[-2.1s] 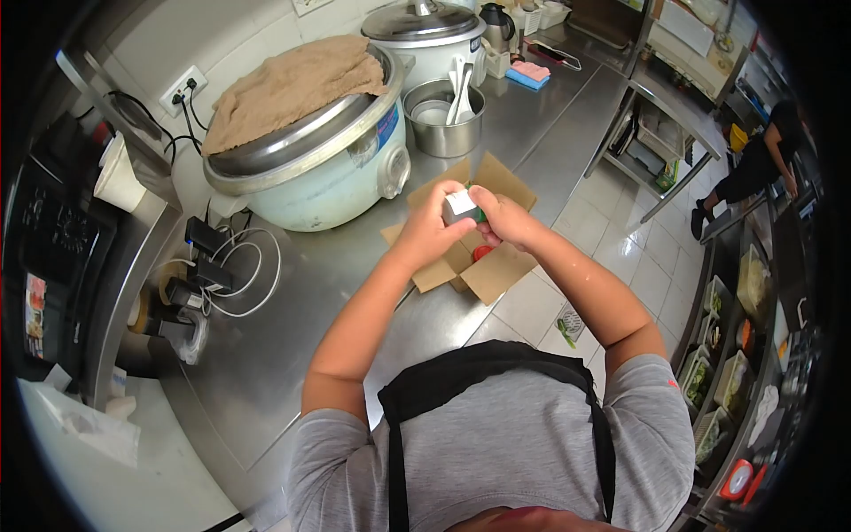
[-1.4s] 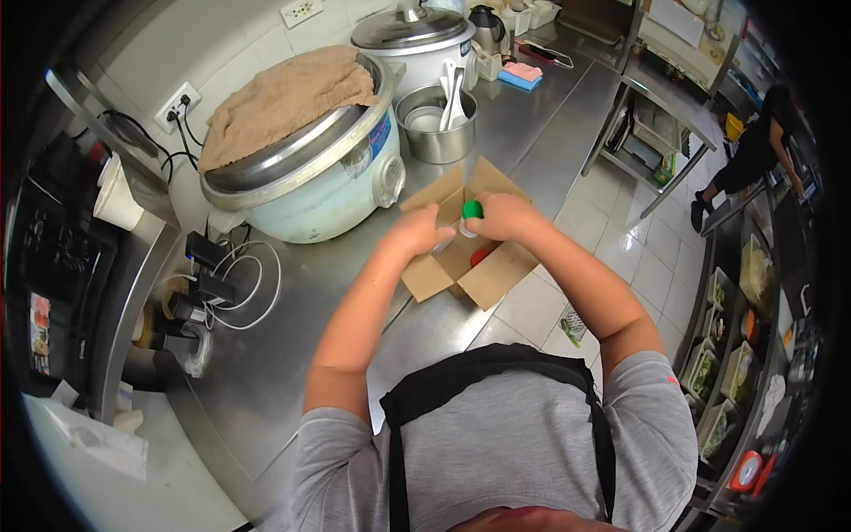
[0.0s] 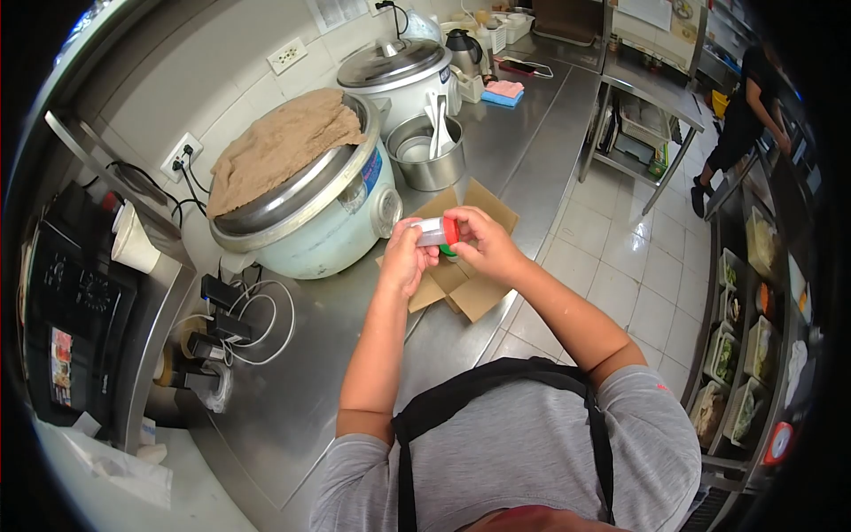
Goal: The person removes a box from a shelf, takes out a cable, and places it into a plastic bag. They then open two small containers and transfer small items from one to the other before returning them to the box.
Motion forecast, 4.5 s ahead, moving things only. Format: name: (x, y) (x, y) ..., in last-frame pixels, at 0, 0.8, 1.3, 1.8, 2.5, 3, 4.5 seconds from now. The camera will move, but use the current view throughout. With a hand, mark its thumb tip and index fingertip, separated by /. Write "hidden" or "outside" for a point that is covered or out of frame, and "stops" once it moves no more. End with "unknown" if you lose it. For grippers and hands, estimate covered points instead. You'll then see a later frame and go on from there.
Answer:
green screw lid: (448, 250) (448, 250) (448, 250) (448, 250) (444, 245) (422, 241) (406, 314)
clear plastic cup of the green-lidded container: hidden (453, 257) (453, 257) (453, 257) (452, 256) (429, 252) (402, 343)
clear container with red lid: (437, 231) (443, 238) (439, 262) (480, 251) stops
left hand: (418, 228)/(423, 220) (446, 240)/(430, 224) (349, 245)/(358, 244) (400, 237)/(399, 228) (415, 256)/(409, 239) (392, 262)/(378, 243) (410, 364)/(410, 323)
right hand: (455, 242)/(449, 214) (450, 217)/(449, 236) (455, 222)/(455, 197) (499, 225)/(492, 211) (460, 252)/(456, 240) (456, 256)/(435, 227) (445, 332)/(424, 291)

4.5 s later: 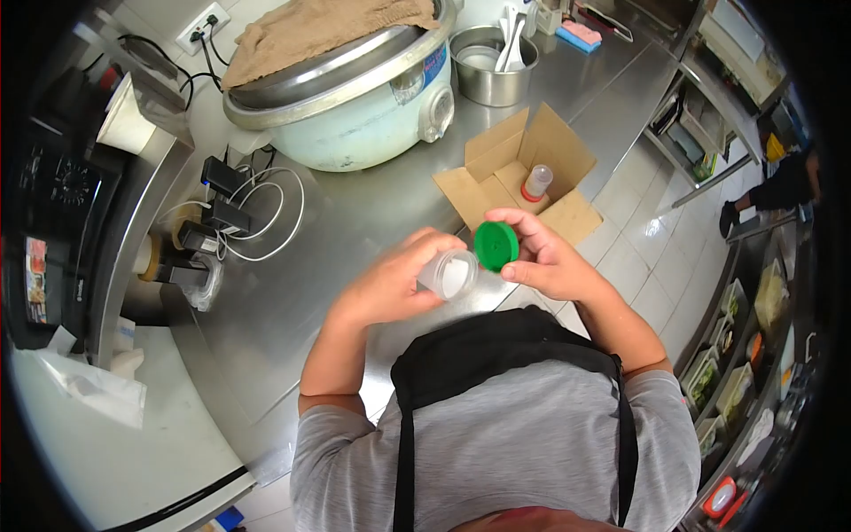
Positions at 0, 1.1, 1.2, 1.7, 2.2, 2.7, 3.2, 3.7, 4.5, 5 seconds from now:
green screw lid: (496, 246) (480, 261) (474, 268) (454, 281) (455, 283) (457, 287) stops
clear plastic cup of the green-lidded container: (449, 274) (387, 256) (384, 259) stops
bunch of small memory cards: hidden (468, 272) (465, 278) (455, 291) (458, 295) (462, 301) (461, 302) (462, 301) (466, 302) (469, 302)
left hand: (449, 300)/(463, 250) (400, 274)/(388, 241) (397, 271)/(382, 243) (389, 267)/(368, 246) stops
right hand: (504, 272)/(488, 215) (492, 273)/(464, 240) (486, 276)/(460, 247) (461, 290)/(443, 267) (467, 299)/(442, 269) (478, 312)/(444, 271) (472, 306)/(444, 272) (470, 306)/(447, 272) unknown

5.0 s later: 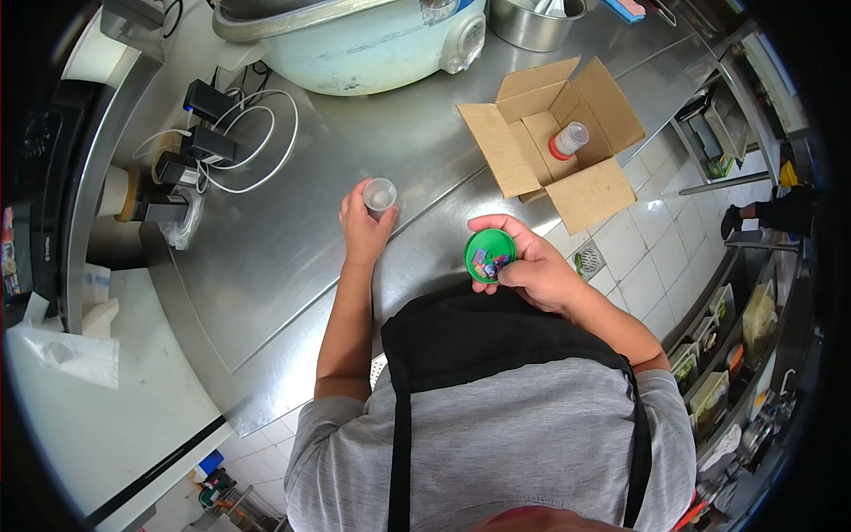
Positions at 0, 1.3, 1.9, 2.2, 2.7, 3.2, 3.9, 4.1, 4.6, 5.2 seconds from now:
green screw lid: (491, 255) hidden (494, 258) (495, 258) (500, 254) (503, 250) (516, 227) (531, 216) (513, 233) (534, 216)
clear plastic cup of the green-lidded container: (379, 197) hidden (379, 196) hidden hidden hidden (446, 223) (482, 239) (499, 242) (503, 236)
bunch of small memory cards: (489, 265) hidden (490, 268) (491, 267) (492, 261) (495, 255) (514, 234) (527, 223) (502, 244) (500, 239)

